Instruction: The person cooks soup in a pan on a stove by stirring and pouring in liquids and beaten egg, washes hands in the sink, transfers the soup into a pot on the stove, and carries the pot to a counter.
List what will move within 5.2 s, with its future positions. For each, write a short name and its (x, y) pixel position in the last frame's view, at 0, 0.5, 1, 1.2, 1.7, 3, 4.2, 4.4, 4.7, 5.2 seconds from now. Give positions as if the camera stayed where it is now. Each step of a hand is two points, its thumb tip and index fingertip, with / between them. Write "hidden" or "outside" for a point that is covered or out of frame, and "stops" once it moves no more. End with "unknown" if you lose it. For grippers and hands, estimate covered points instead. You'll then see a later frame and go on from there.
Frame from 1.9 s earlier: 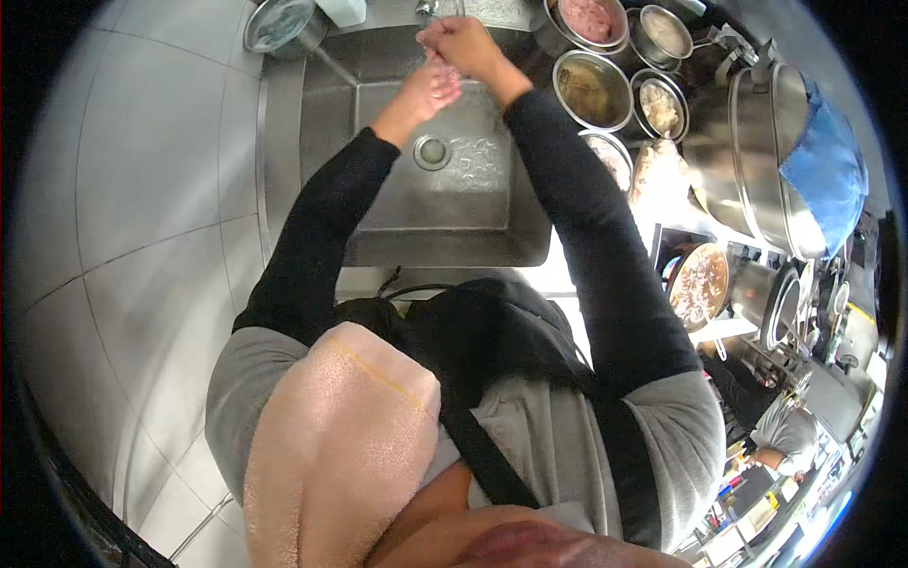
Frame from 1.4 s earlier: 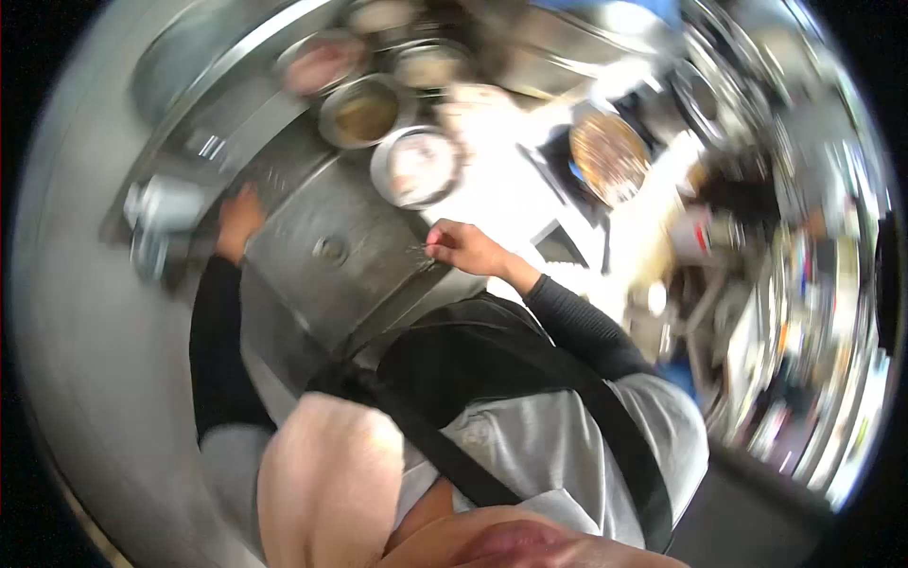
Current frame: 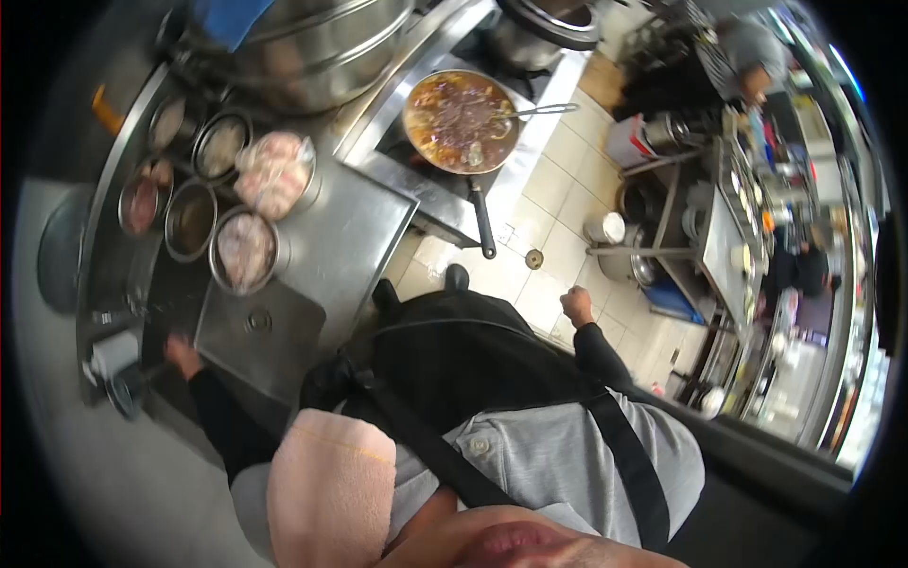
frying pan with black handle: (461, 124) (461, 124) (461, 124) (461, 124) (461, 124) (487, 125) (535, 132) (535, 132) (535, 132) (511, 123)
long steel ladle: (522, 114) (522, 114) (522, 114) (522, 114) (522, 114) (534, 103) (472, 92) (504, 126) (540, 96) (494, 62)
left hand: (171, 330)/(167, 325) (173, 333)/(168, 337) (358, 291)/(360, 290) (425, 277)/(425, 280) (464, 306)/(464, 307) (494, 215)/(483, 238) (527, 316)/(525, 313) (524, 320)/(522, 319) (504, 309)/(502, 308) (492, 211)/(492, 235)
right hand: (561, 292)/(566, 296) (558, 311)/(564, 316) (577, 240)/(577, 251) (588, 206)/(590, 216) (604, 171)/(606, 174) (558, 100)/(557, 96) (511, 67)/(498, 60) (546, 95)/(532, 94) (575, 69)/(560, 67) (530, 45)/(523, 39)

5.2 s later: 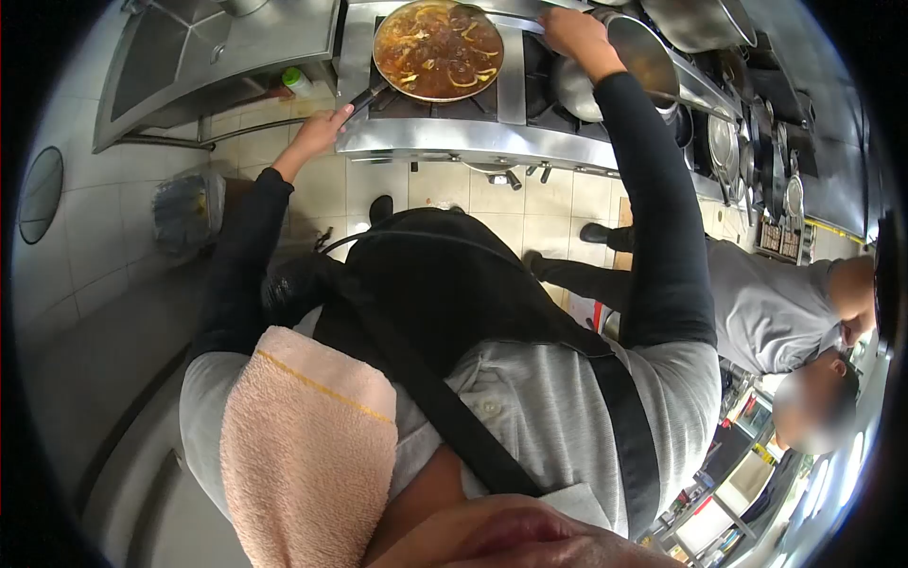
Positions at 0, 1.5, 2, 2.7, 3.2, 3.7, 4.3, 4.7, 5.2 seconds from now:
long steel ladle: (504, 18) (518, 44) (516, 72) (500, 98) (505, 94) (515, 105) (520, 83) (532, 95) (486, 111)
left hand: (351, 106)/(338, 132) (291, 142)/(296, 148) (305, 171)/(310, 172) (303, 205)/(307, 210) (309, 211)/(315, 215) (309, 207)/(315, 214) (299, 220)/(305, 226) stops
right hand: (544, 25)/(550, 24) (581, 55)/(578, 51) (564, 89)/(560, 82) (553, 130)/(552, 119) (548, 135)/(545, 130) (570, 134)/(569, 125) (570, 118)/(569, 108) (593, 127)/(591, 118) (536, 135)/(532, 131)

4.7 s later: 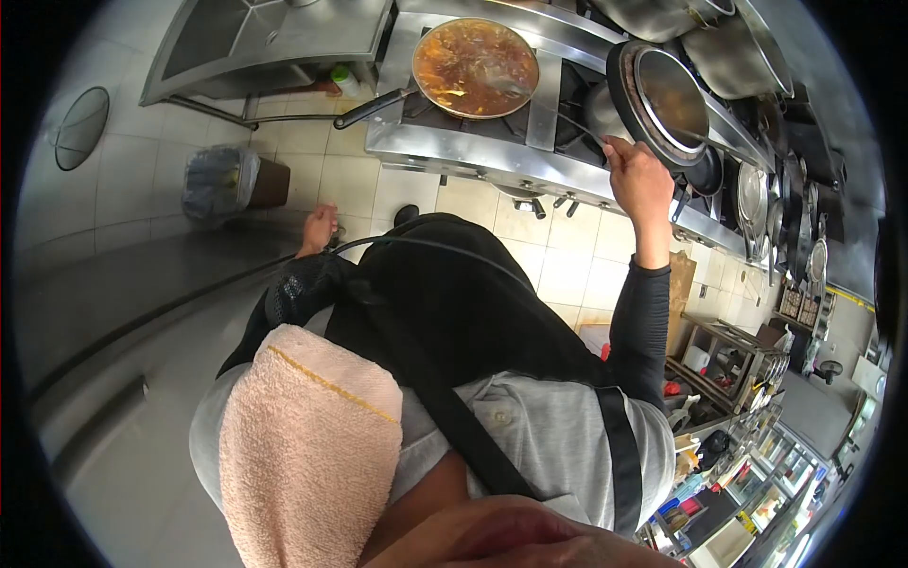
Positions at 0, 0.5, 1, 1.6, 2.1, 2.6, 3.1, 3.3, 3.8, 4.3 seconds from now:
long steel ladle: (553, 112) (509, 125) (512, 98) (497, 96) (544, 94) (508, 110) (520, 73) (543, 88) (506, 111) (522, 115)
left hand: (329, 202)/(335, 209) (325, 207)/(331, 214) (318, 215)/(328, 224) (323, 195)/(330, 203) (314, 212)/(322, 220) (376, 113)/(355, 112) (385, 116)/(361, 119) (384, 116)/(360, 119) (381, 110)/(363, 114) (368, 108)/(361, 114)
right hand: (609, 148)/(609, 140) (554, 153)/(552, 149) (544, 107)/(543, 101) (523, 117)/(523, 125) (591, 122)/(590, 117) (544, 123)/(544, 118) (555, 90)/(555, 85) (573, 108)/(573, 105) (526, 124)/(518, 125) (539, 129)/(540, 131)

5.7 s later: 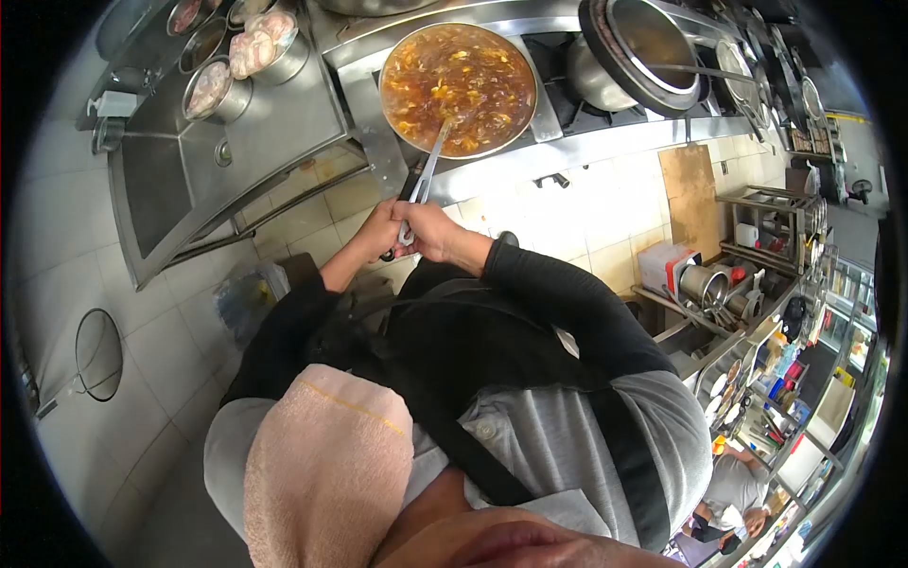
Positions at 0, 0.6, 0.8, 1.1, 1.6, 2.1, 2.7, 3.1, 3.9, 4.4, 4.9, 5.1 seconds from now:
frying pan with black handle: (457, 91) (624, 46) (669, 33) (683, 17) (680, 24) (679, 23) outside outside outside outside (670, 3) outside
long steel ladle: (433, 158) (469, 108) (494, 79) (510, 50) (512, 43) (517, 42) outside outside outside outside (662, 10) outside
left hand: (408, 213)/(415, 213) (562, 205)/(566, 211) (629, 177)/(631, 182) (657, 143)/(659, 150) (662, 126)/(663, 124) (667, 119)/(662, 117) (636, 75)/(626, 43) (650, 61)/(642, 20) (656, 63)/(651, 20) (633, 53)/(638, 14) (653, 63)/(646, 22) (637, 67)/(630, 29)
right hand: (392, 212)/(392, 216) (552, 197)/(542, 213) (624, 169)/(612, 180) (654, 136)/(642, 143) (666, 117)/(659, 125) (687, 124)/(671, 125) (785, 63)/(783, 56) unknown

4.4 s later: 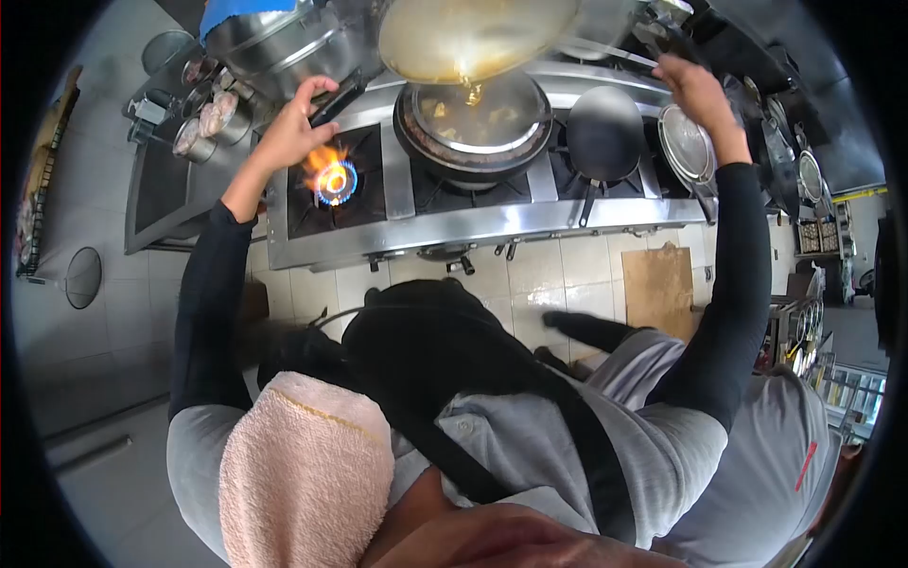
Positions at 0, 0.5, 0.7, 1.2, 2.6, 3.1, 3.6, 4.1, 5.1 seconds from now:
frying pan with black handle: (475, 34) (467, 48) (445, 44) (443, 57) (152, 153) (209, 173) (208, 174) (208, 174) hidden
long steel ladle: (592, 47) (551, 69) (564, 45) (609, 61) (237, 120) (238, 189) (228, 185) (228, 185) hidden
left hand: (334, 124)/(332, 86) (347, 126)/(337, 90) (342, 135)/(332, 102) (351, 153)/(349, 111) (138, 187)/(137, 185) (198, 185)/(205, 191) (163, 103)/(170, 104) (148, 96)/(141, 95) (160, 225)/(150, 208)
right hand: (657, 73)/(662, 71) (644, 89)/(646, 84) (658, 88)/(661, 84) (654, 107)/(665, 133) (129, 189)/(135, 196) (180, 187)/(181, 191) (168, 203)/(173, 200) (273, 335)/(274, 340) (386, 263)/(382, 258)

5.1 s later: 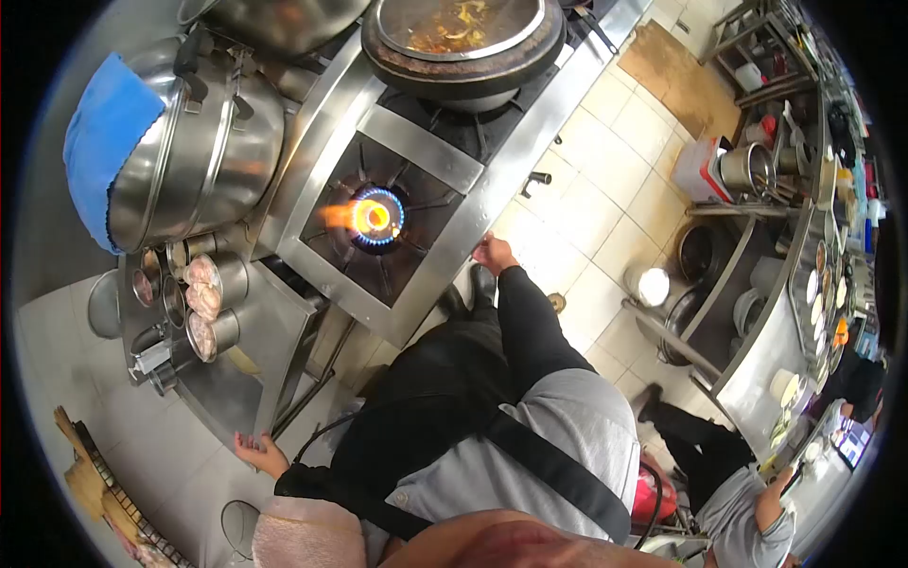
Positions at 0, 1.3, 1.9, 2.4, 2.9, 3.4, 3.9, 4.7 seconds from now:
steel soup pot with wide black rim: (463, 38) (455, 24) (471, 43) (555, 70) (619, 113) (612, 158) (603, 240) outside
serving ladle with hooked handle: (166, 515) (166, 515) outside (635, 24) (767, 224) (576, 279) (458, 192) hidden
left hand: (262, 434)/(237, 433) (525, 71)/(544, 62) (475, 112)/(487, 110) (483, 127)/(474, 107) (468, 20)/(500, 20) outside/(587, 6) (688, 51)/(696, 81) unknown
right hand: (484, 241)/(476, 241) outside outside (637, 23)/(626, 27) (737, 162)/(718, 206) (594, 170)/(591, 235) (515, 181)/(526, 219) outside

